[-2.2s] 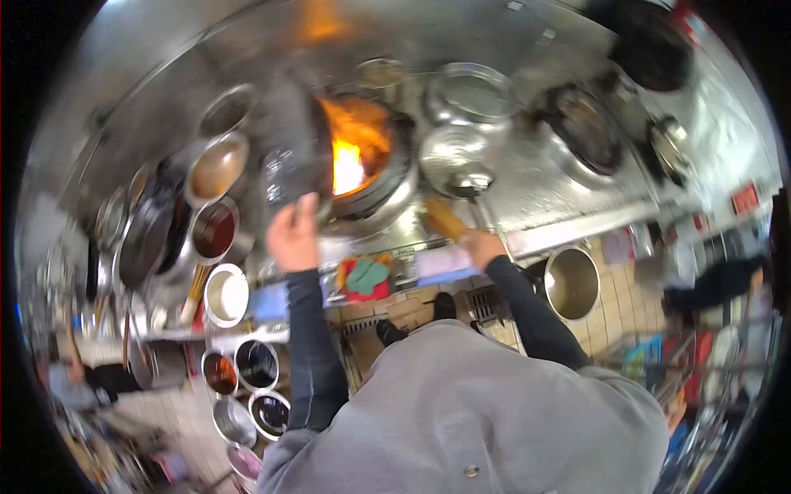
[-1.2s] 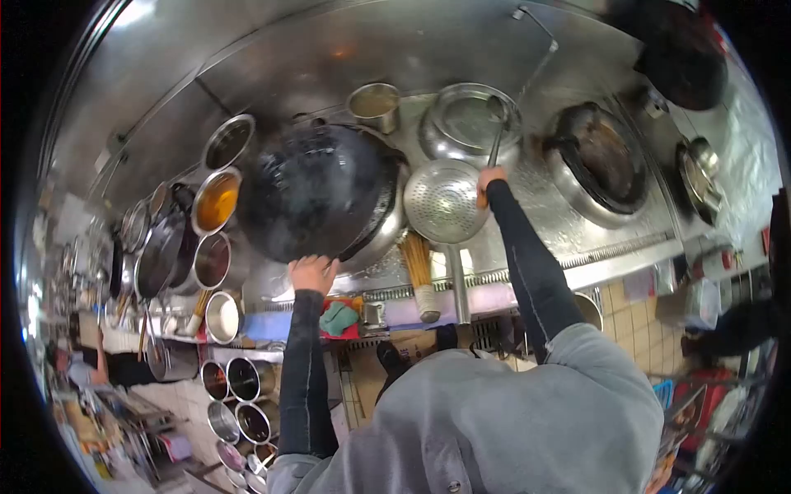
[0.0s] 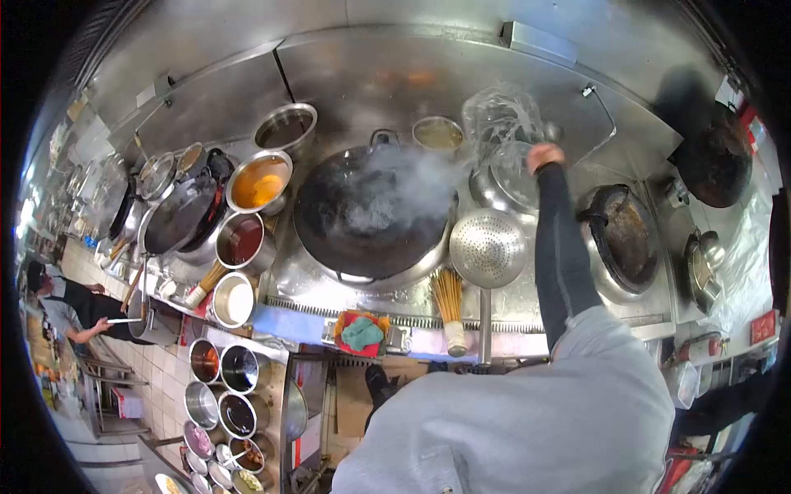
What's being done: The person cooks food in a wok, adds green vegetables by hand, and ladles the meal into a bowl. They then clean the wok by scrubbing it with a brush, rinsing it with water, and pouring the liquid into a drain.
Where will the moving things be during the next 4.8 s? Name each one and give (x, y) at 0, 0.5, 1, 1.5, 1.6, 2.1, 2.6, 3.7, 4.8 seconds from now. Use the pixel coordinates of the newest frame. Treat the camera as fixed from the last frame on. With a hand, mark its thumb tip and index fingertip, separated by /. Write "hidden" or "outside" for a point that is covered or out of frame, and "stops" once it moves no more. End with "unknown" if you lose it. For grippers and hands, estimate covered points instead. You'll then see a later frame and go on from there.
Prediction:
bamboo wok brush: (450, 309) (450, 309) (450, 309) (450, 309) (450, 309) (450, 309) (450, 309) (450, 309) (325, 221)
steel ladle with wooden handle: (549, 144) (538, 187) (504, 140) (536, 183) (526, 163) (485, 133) (538, 196) (506, 308) hidden
left hand: (359, 441)/(358, 442) (338, 427)/(340, 428) (335, 439)/(337, 440) (339, 452)/(342, 453) (333, 450)/(337, 450) (330, 450)/(332, 449) (325, 455)/(329, 456) (324, 344)/(322, 340) (369, 278)/(368, 273)
right hand: (541, 154)/(546, 155) (545, 181)/(549, 186) (503, 164)/(502, 166) (544, 174)/(548, 177) (531, 150)/(534, 153) (486, 157)/(488, 163) (542, 194)/(547, 201) (508, 369)/(520, 350) (377, 255)/(375, 234)

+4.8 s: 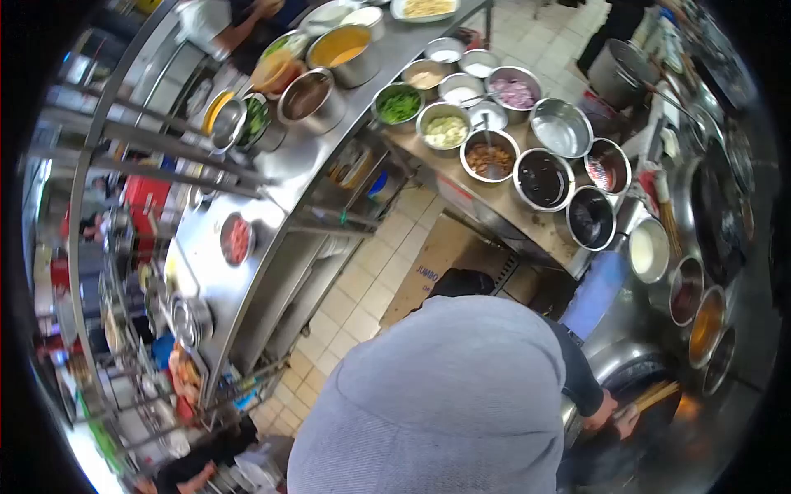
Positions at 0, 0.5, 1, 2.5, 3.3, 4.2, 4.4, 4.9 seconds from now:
bamboo wok brush: (645, 403) (637, 399) (635, 394) (627, 396) outside (512, 444) stops
orange cloth: hidden hidden hidden hidden hidden (523, 343) (510, 328) (506, 325)
left hand: (587, 424)/(589, 421) (580, 420)/(583, 425) (588, 426)/(591, 430) (588, 429)/(592, 432) (586, 430)/(591, 437) (516, 354)/(506, 346) (470, 315)/(460, 302) (466, 312)/(467, 294)
right hand: (594, 438)/(607, 439) (611, 412)/(621, 409) (615, 423)/(623, 422) (605, 437)/(620, 432) outside (477, 457)/(490, 464) (437, 434)/(449, 435) (367, 361)/(364, 357)

